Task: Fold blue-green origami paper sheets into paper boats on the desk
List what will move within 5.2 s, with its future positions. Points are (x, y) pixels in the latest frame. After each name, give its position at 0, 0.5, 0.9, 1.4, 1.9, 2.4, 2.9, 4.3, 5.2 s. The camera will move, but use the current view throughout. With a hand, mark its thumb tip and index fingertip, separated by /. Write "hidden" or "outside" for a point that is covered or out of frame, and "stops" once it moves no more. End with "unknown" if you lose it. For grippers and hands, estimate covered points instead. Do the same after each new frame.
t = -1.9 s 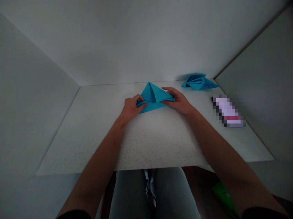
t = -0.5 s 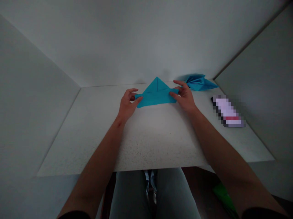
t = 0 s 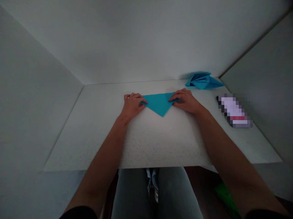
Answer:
blue-green origami paper: (161, 102) (160, 103) (160, 104) (160, 104) (160, 94) (161, 99) (160, 87) (160, 93) (154, 96)
left hand: (143, 104)/(147, 104) (144, 103)/(145, 101) (146, 105)/(142, 96) (146, 105)/(142, 101) (147, 95)/(142, 91) (143, 94)/(143, 92) (144, 93)/(143, 93) (147, 94)/(147, 97) (152, 103)/(151, 94)
right hand: (172, 103)/(169, 102) (173, 101)/(170, 99) (170, 102)/(171, 93) (171, 102)/(174, 98) (173, 97)/(172, 93) (174, 92)/(172, 90) (174, 92)/(174, 92) (169, 95)/(169, 89) (161, 105)/(157, 102)

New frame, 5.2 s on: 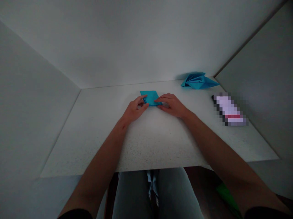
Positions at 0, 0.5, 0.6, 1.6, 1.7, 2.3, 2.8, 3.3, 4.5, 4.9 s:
blue-green origami paper: (151, 98) (151, 100) (151, 101) (154, 108) (154, 108) (155, 100) (152, 98) (153, 99) (154, 106) (149, 99)
left hand: (149, 105)/(148, 96) (147, 106)/(150, 104) (146, 107)/(150, 105) (145, 105)/(144, 102) (145, 105)/(144, 103) (146, 101)/(144, 98) (142, 97)/(142, 95) (146, 101)/(144, 101) (152, 111)/(154, 99) (143, 100)/(146, 97)
right hand: (158, 107)/(153, 103) (159, 105)/(155, 102) (159, 106)/(155, 102) (159, 104)/(161, 101) (159, 105)/(162, 102) (162, 99)/(165, 96) (162, 97)/(161, 91) (162, 97)/(161, 94) (157, 107)/(153, 96) (159, 99)/(155, 97)

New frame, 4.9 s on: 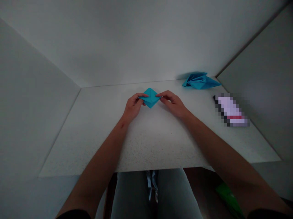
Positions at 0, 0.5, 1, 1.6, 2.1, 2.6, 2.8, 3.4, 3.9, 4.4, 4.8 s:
blue-green origami paper: (150, 98) (152, 100) (153, 94) (150, 95) (150, 96) (148, 103) (148, 100) (147, 98) (144, 97) (145, 96) (145, 95)
left hand: (144, 99)/(147, 97) (149, 99)/(148, 95) (142, 93)/(141, 96) (150, 100)/(147, 97) (138, 91)/(140, 96) (128, 87)/(134, 90) (127, 87)/(135, 90) (126, 87)/(133, 93) (122, 86)/(130, 91) stops
right hand: (160, 99)/(156, 96) (158, 100)/(158, 98) (164, 93)/(166, 94) (161, 98)/(163, 97) (160, 98)/(157, 106) (159, 102)/(159, 111) (160, 99)/(159, 109) (166, 93)/(159, 103) (163, 94)/(158, 94) (164, 93)/(165, 94) (164, 92)/(167, 95)

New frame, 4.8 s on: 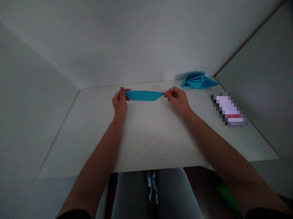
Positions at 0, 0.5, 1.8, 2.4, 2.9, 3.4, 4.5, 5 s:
blue-green origami paper: (144, 96) (147, 95) (165, 70) (208, 91) (202, 92) (208, 84) (148, 103) (147, 104)
left hand: (122, 85)/(130, 91) (128, 87)/(133, 92) (136, 94)/(137, 96) (136, 94)/(137, 96) (136, 94)/(138, 96) (136, 94)/(137, 95) (146, 100)/(144, 93) (142, 101)/(144, 94)
right hand: (162, 93)/(166, 95) (165, 90)/(168, 92) (169, 88)/(170, 84) (177, 87)/(192, 73) (170, 93)/(168, 92) (195, 87)/(196, 83) (146, 101)/(149, 90) (146, 100)/(147, 96)

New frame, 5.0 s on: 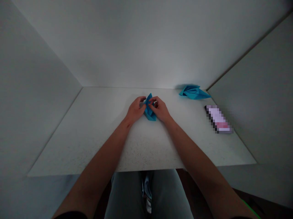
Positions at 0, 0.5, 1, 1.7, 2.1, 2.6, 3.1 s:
blue-green origami paper: (150, 108) (152, 108) (151, 107) (153, 107) (152, 106) (151, 102) (151, 104)
left hand: (144, 105)/(146, 98) (146, 105)/(147, 105) (145, 105)/(146, 101) (152, 109)/(151, 103) (153, 110)/(149, 94) (148, 104)/(147, 92) (143, 99)/(145, 98)
right hand: (149, 104)/(149, 101) (150, 103)/(152, 102) (153, 99)/(154, 101) (163, 92)/(161, 99) (156, 97)/(158, 98) (153, 99)/(154, 99) (157, 97)/(158, 99)

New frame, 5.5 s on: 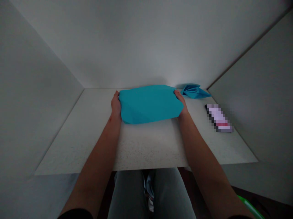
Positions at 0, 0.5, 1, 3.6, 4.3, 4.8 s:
blue-green origami paper: (150, 105) (142, 96) (129, 109) (90, 125) stops
blue-green paper boat: (195, 92) (195, 92) (195, 92) (173, 91) (154, 107) (153, 109)
left hand: (118, 87)/(124, 93) (119, 87)/(120, 91) (131, 128)/(133, 123) (171, 88)/(170, 84) (149, 105)/(152, 98) (153, 101)/(150, 96)
right hand: (175, 90)/(172, 94) (179, 88)/(173, 92) (170, 90)/(167, 95) (157, 96)/(157, 98) (157, 98)/(158, 100) (156, 103)/(156, 101)

